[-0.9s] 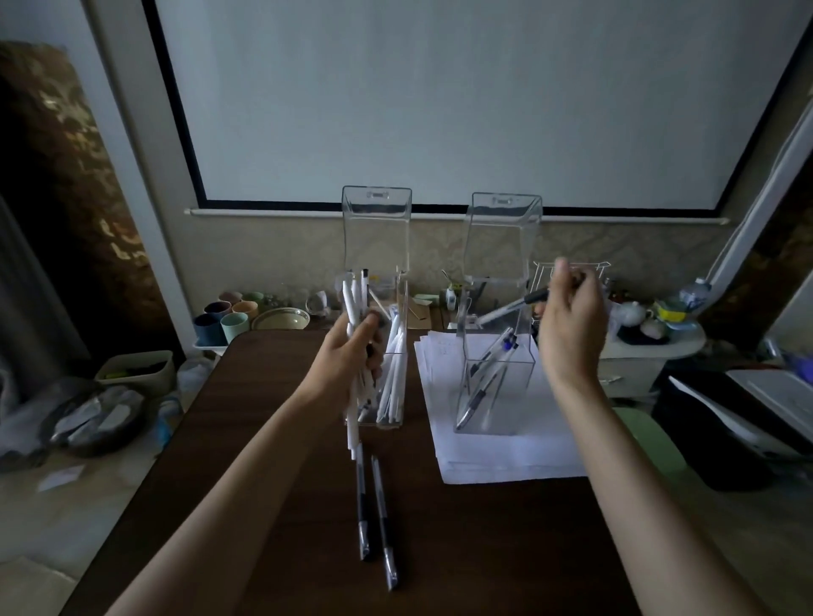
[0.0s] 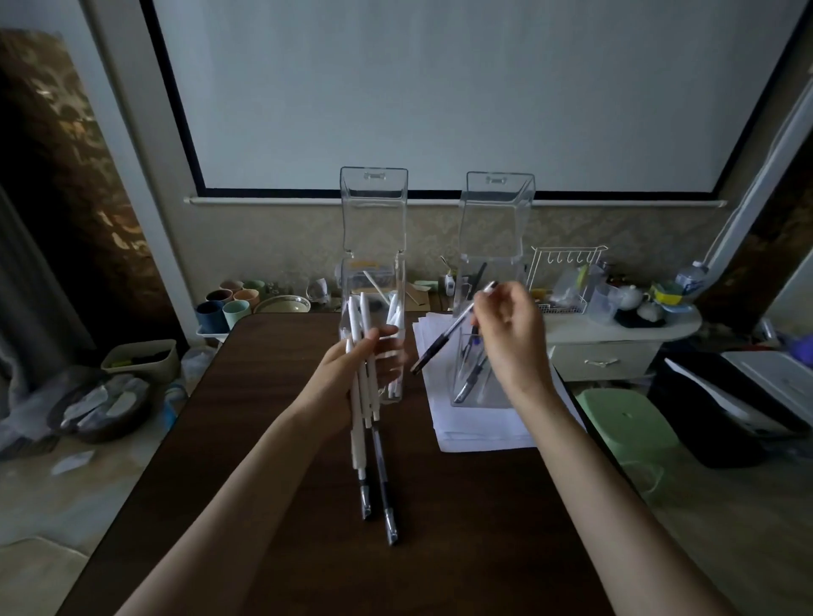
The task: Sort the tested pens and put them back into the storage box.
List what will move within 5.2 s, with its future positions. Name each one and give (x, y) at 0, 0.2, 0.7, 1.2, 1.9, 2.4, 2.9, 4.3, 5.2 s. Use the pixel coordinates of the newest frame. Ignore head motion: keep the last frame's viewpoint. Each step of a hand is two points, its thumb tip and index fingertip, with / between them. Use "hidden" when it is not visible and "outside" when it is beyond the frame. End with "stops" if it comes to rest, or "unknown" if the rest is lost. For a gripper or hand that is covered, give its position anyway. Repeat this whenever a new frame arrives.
bunch of white pens: (362, 378) (367, 379) (346, 288) (366, 329) hidden hidden hidden hidden hidden
black gel pen: (453, 328) (522, 288) (490, 324) (490, 324) hidden hidden hidden hidden hidden
black gel pen: (363, 475) (363, 475) (363, 475) (363, 475) (358, 468) (386, 455) (513, 295) hidden hidden
black gel pen: (384, 485) (384, 485) (384, 485) (384, 485) (384, 487) (413, 467) (532, 297) hidden hidden
clear lidded box of white pens: (375, 326) (375, 326) (375, 326) (375, 326) (375, 326) (375, 326) (375, 326) (361, 350) (326, 304)
left hand: (379, 332)/(401, 335) (394, 328)/(403, 348) (354, 240)/(351, 271) (378, 276)/(356, 255) (365, 450)/(340, 453) (389, 445)/(387, 449) (447, 355)/(444, 336) (380, 373)/(327, 328) (339, 328)/(302, 298)
right hand: (476, 293)/(476, 299) (544, 264)/(551, 265) (497, 303)/(498, 303) (442, 358)/(439, 356) (377, 450)/(394, 452) (414, 424)/(414, 431) (529, 277)/(526, 286) (377, 254)/(381, 268) (333, 301)/(355, 292)

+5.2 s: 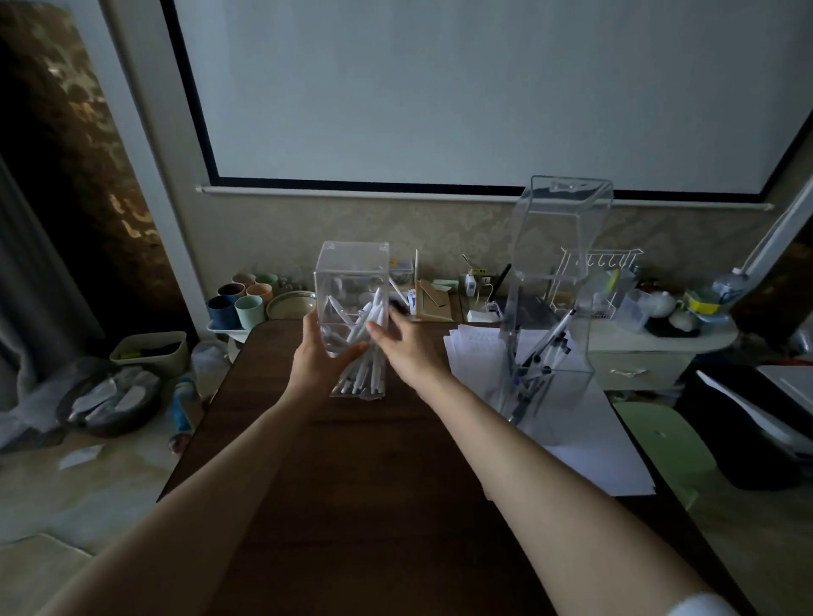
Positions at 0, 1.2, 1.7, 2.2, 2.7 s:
clear lidded box of dark pens: (546, 358) (550, 361) (545, 363) (438, 323) (421, 308)
left hand: (370, 349)/(327, 312) (522, 403)/(506, 343) (479, 406)/(456, 378) (365, 374)/(305, 318) (355, 356)/(330, 317)
right hand: (365, 321)/(386, 307) (616, 279)/(594, 273) (522, 388)/(574, 331) (418, 351)/(466, 290) (403, 328)/(443, 284)

